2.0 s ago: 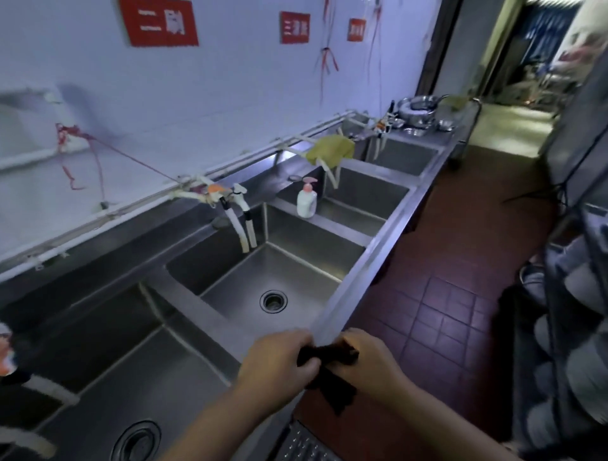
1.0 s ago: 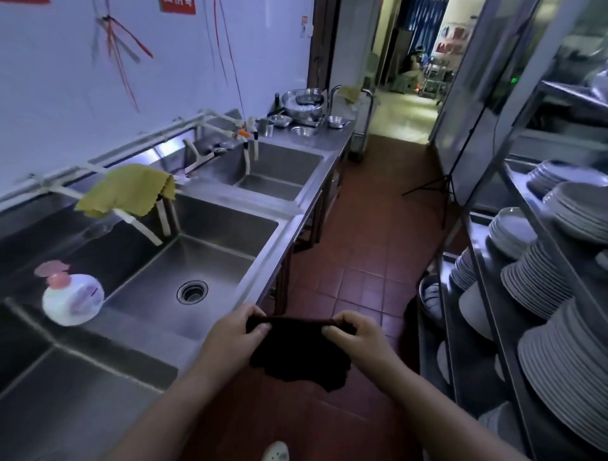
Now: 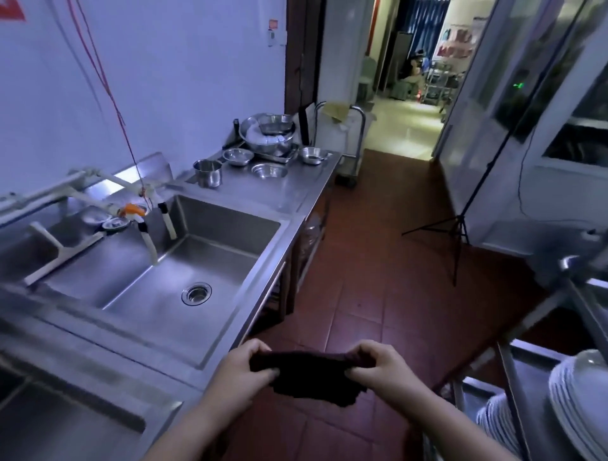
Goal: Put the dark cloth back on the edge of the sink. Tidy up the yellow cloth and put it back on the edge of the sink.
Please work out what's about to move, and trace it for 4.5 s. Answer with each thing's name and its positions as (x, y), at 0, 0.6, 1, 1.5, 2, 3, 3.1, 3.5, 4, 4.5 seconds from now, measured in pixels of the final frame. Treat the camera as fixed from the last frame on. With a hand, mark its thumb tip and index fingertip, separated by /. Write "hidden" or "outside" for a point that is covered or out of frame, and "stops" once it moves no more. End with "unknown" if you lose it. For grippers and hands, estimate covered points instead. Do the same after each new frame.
dark brown cloth: (313, 375) (278, 235) (262, 204) (255, 200) (228, 203) stops
left hand: (274, 375)/(271, 368) (255, 230)/(251, 230) (243, 203)/(241, 201) (240, 202)/(240, 202) (210, 203)/(209, 204) (208, 212)/(202, 214) (203, 221)/(195, 224) (190, 329)/(177, 335) outside outside
right hand: (353, 377)/(347, 369) (297, 220)/(294, 216) (281, 186)/(272, 186) (257, 181)/(251, 182) (229, 183)/(223, 183) (215, 193)/(212, 199) (209, 200)/(207, 206) (186, 270)/(186, 279) (105, 393)/(109, 396) outside

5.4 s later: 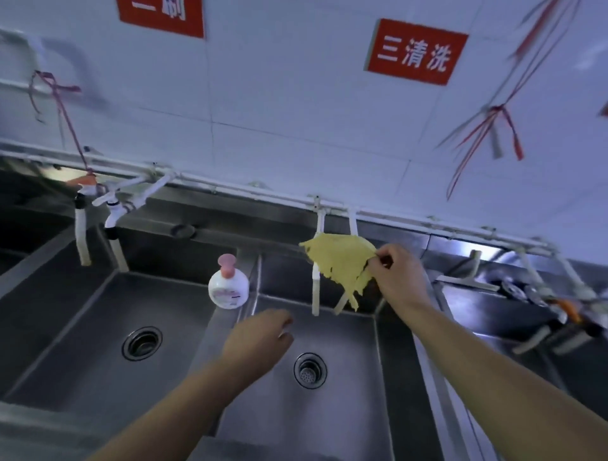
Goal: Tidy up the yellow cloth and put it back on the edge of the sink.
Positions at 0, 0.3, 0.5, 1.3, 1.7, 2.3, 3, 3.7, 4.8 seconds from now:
yellow cloth: (342, 259) (356, 270) (381, 297) outside outside outside outside (371, 448) (395, 340)
left hand: (288, 328)/(291, 315) (369, 326)/(352, 290) (348, 319)/(349, 322) outside outside (307, 456)/(300, 451) (311, 441)/(303, 442) (329, 421)/(312, 390) (383, 323)/(386, 305)
right hand: (372, 260)/(373, 262) (391, 253)/(397, 259) (430, 269)/(434, 275) outside outside (380, 437)/(369, 434) (344, 417)/(338, 436) (373, 422)/(377, 420) (442, 315)/(438, 312)

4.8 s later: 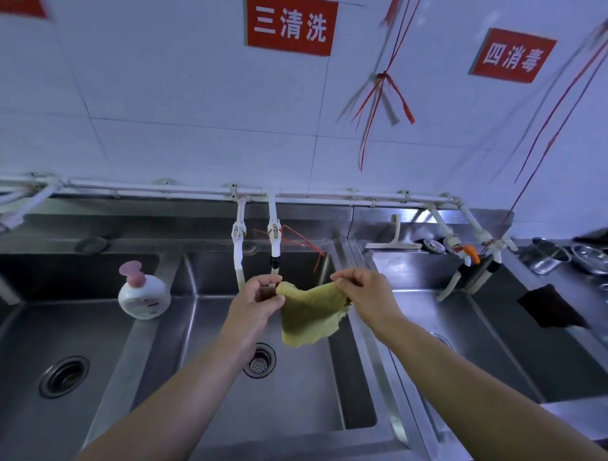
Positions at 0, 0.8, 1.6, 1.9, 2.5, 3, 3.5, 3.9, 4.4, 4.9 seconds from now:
yellow cloth: (311, 312) (310, 299) (135, 321) outside (35, 324) (289, 346) (539, 417) (561, 356) (537, 293) (530, 280)
white soap bottle with pink pump: (143, 295) (143, 295) (143, 295) (144, 294) (161, 302) (344, 354) outside (597, 395) (559, 296) (493, 244)
left hand: (283, 299)/(283, 280) (283, 289)/(283, 275) (107, 306)/(107, 305) outside (46, 309)/(43, 311) (294, 327)/(292, 325) (521, 392)/(524, 392) (546, 340)/(550, 338) (528, 287)/(528, 282) (515, 284)/(522, 278)
right hand: (338, 279)/(330, 277) (334, 276)/(325, 275) (177, 282)/(174, 283) (107, 264)/(119, 258) (139, 269)/(153, 273) (361, 330)/(373, 336) outside outside (586, 271)/(594, 271) (514, 227)/(518, 227)

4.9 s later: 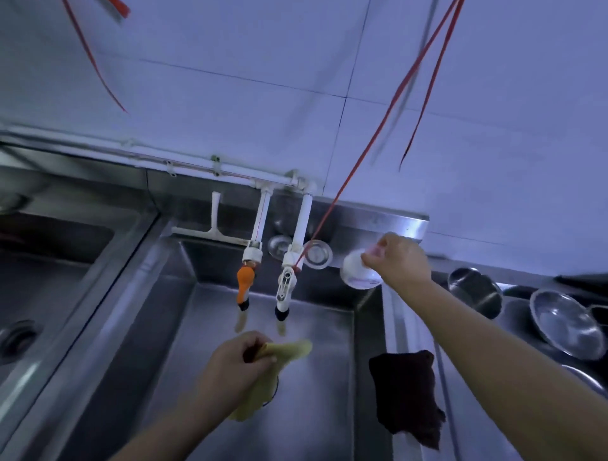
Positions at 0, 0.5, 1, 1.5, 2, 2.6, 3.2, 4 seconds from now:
dark brown cloth: (407, 395) (407, 395) (407, 395) (407, 395) (407, 395) (407, 395) (401, 394) (400, 376)
yellow cloth: (269, 373) (293, 368) (325, 369) (391, 368) (404, 305) (398, 314) stops
white soap bottle with pink pump: (361, 268) (359, 249) stops
left hand: (270, 364)/(273, 360) (290, 361)/(296, 357) (327, 355)/(333, 355) (376, 385)/(370, 370) (384, 288)/(375, 284) (380, 315)/(360, 294) (368, 372)/(376, 367) (358, 396)/(363, 376)
right hand: (367, 252)/(378, 254) (369, 229)/(378, 231) (359, 350)/(339, 335) (400, 354)/(410, 358) (423, 294)/(428, 301) (425, 316)/(424, 298) (429, 372)/(422, 366) (405, 391)/(396, 378)

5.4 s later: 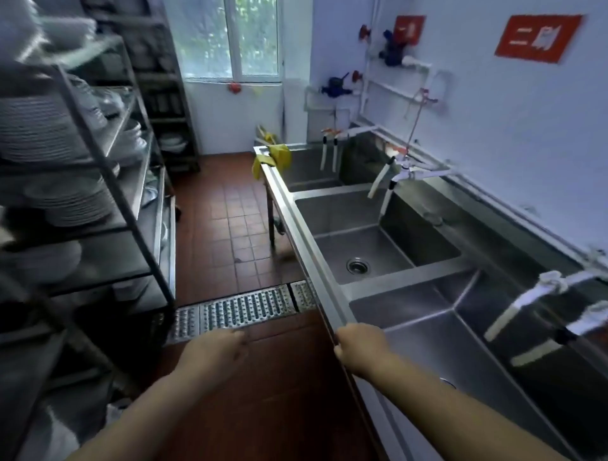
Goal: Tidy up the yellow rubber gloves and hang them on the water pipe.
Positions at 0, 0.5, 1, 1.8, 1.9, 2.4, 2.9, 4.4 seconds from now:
yellow rubber glove: (280, 156) (280, 156) (280, 156) (280, 156) (280, 156) (280, 156) (279, 156) (299, 154)
yellow rubber glove: (262, 164) (262, 164) (262, 164) (262, 164) (262, 164) (262, 164) (261, 164) (276, 153)
left hand: (249, 345)/(248, 338) (195, 249)/(194, 249) (180, 190)/(181, 189) (225, 149)/(227, 150) (231, 147)/(234, 148) (259, 141)/(263, 143) (273, 140)/(278, 140) (300, 129)/(303, 130)
right hand: (336, 340)/(342, 340) (265, 232)/(271, 235) (228, 184)/(233, 187) (270, 149)/(271, 153) (275, 148)/(275, 152) (279, 150)/(279, 153) (273, 157)/(270, 157) (278, 150)/(276, 149)

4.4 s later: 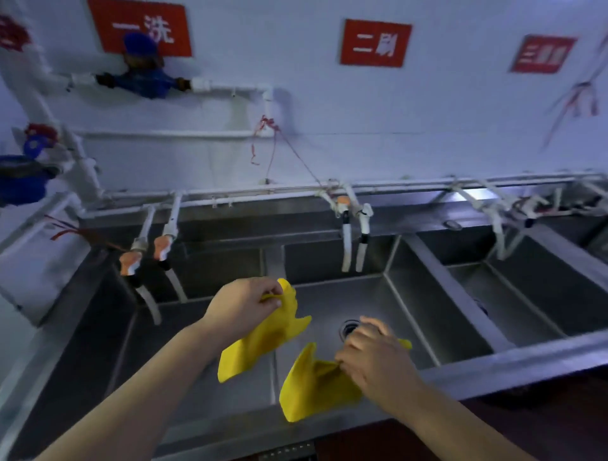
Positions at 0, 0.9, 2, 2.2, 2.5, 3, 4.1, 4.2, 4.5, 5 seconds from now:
yellow rubber glove: (264, 333) (595, 358) outside outside outside outside outside outside outside outside
yellow rubber glove: (318, 384) outside outside outside outside outside outside outside outside outside
left hand: (278, 297)/(282, 289) outside outside outside outside outside outside outside outside outside
right hand: (344, 372)/(344, 376) outside outside outside outside outside outside outside outside outside

